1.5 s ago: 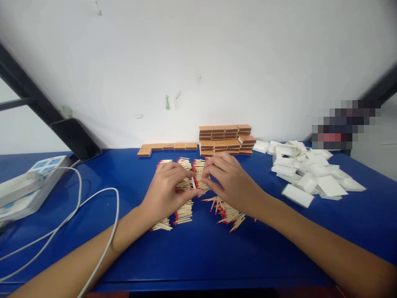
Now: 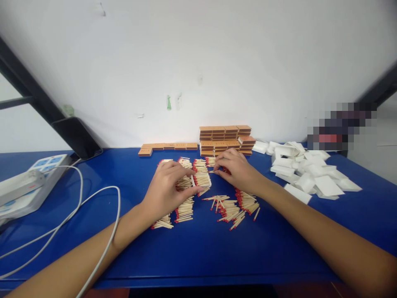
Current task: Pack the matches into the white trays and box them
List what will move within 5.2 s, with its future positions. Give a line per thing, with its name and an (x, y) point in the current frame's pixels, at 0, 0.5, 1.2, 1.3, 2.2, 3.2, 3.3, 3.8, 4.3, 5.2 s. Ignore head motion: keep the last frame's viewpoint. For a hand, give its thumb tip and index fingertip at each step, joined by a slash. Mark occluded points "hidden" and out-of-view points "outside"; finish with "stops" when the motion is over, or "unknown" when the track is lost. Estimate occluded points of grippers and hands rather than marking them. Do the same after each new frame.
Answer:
right hand: (216, 170)/(216, 172) (213, 166)/(214, 170) (208, 175)/(207, 179) (207, 176)/(207, 180) (218, 166)/(216, 167) (206, 174)/(203, 179) (206, 174)/(203, 179) (220, 164)/(215, 165) (218, 167)/(220, 171) (217, 164)/(216, 167)

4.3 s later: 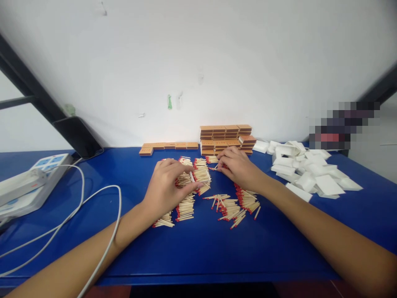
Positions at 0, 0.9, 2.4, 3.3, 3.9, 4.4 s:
left hand: (203, 185)/(195, 172) (204, 186)/(196, 173) (204, 186)/(196, 172) (205, 188)/(196, 173) (207, 191)/(200, 176) (210, 194)/(203, 179)
right hand: (218, 166)/(220, 170) (218, 164)/(216, 166) (219, 172)/(219, 173) (207, 178)/(208, 182) (206, 179)/(206, 181) (206, 181)/(207, 185)

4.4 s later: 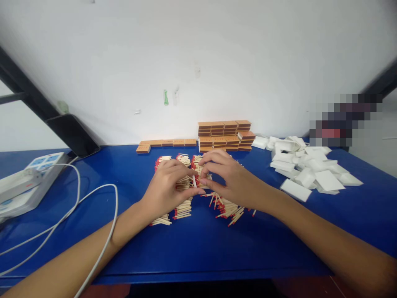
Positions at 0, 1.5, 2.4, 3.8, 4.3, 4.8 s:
left hand: (207, 192)/(200, 176) (205, 191)/(198, 174) (204, 186)/(194, 170) (205, 190)/(198, 173) stops
right hand: (203, 178)/(204, 182) (204, 178)/(206, 178) (215, 164)/(218, 168) (206, 171)/(210, 174) (203, 177)/(207, 177) (204, 178)/(208, 178)

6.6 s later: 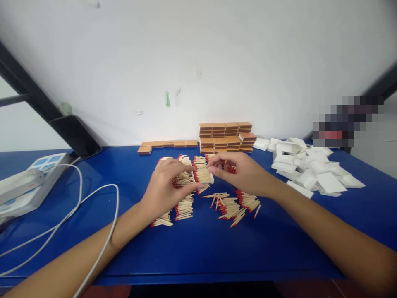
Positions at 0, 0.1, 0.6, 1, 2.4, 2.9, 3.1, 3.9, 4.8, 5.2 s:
white matchbox tray: (203, 176) (204, 176) (201, 172) (196, 166) (185, 167) hidden hidden hidden hidden hidden
orange matchbox sleeve: (247, 137) (247, 137) (247, 136) (250, 127) (196, 166) (195, 170) (179, 151) (146, 142) stops
left hand: (205, 187)/(197, 172) (205, 187)/(197, 171) (201, 182)/(194, 168) (197, 175)/(188, 164) (197, 178)/(187, 161) (203, 185)/(193, 167) (179, 159)/(174, 147) (147, 142)/(144, 140) (173, 159)/(173, 160) (176, 162)/(176, 162)
right hand: (208, 169)/(208, 172) (216, 157)/(217, 160) (243, 136)/(253, 140) (252, 126)/(256, 134) (203, 166)/(198, 154) (200, 171)/(196, 159) (210, 159)/(204, 148) (216, 154)/(210, 156) (273, 132)/(277, 136) (263, 143)/(263, 148)

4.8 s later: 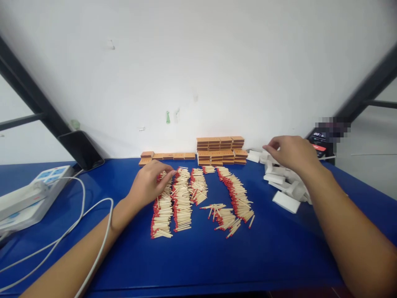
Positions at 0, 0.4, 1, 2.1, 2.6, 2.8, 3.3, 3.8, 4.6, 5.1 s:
white matchbox tray: (254, 156) (252, 156) (193, 181) (191, 180) (197, 187) (197, 190) (198, 187) (199, 190) (194, 183) (195, 184)
red-tipped match: hidden hidden hidden (208, 208) (204, 187) hidden hidden hidden hidden hidden
left hand: (174, 173)/(174, 173) (176, 175)/(177, 175) (193, 190)/(191, 177) (190, 189)/(187, 176) (196, 196)/(194, 182) (199, 200)/(198, 185) (197, 197)/(196, 183) (199, 201)/(198, 186) (193, 193)/(190, 179) (193, 194)/(191, 179)
right hand: (263, 147)/(268, 151) (256, 156)/(257, 160) (201, 185)/(200, 189) (209, 205)/(213, 209) (206, 184)/(211, 188) (198, 191)/(203, 193) (206, 187)/(212, 189) (204, 192)/(213, 196) (223, 197)/(220, 201) (226, 206)/(229, 206)

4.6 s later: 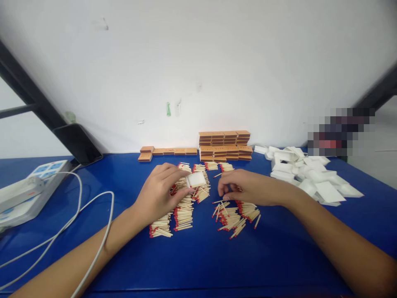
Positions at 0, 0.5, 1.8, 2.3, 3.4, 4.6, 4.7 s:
white matchbox tray: (196, 180) (197, 181) (200, 186) stops
left hand: (194, 190)/(191, 175) (195, 191)/(192, 176) (199, 196)/(197, 182) stops
right hand: (226, 195)/(223, 198) (229, 204)/(232, 204) (221, 197)/(224, 195) (224, 193)/(228, 198) (219, 204)/(219, 211) (209, 186)/(210, 190) (210, 184)/(211, 190)

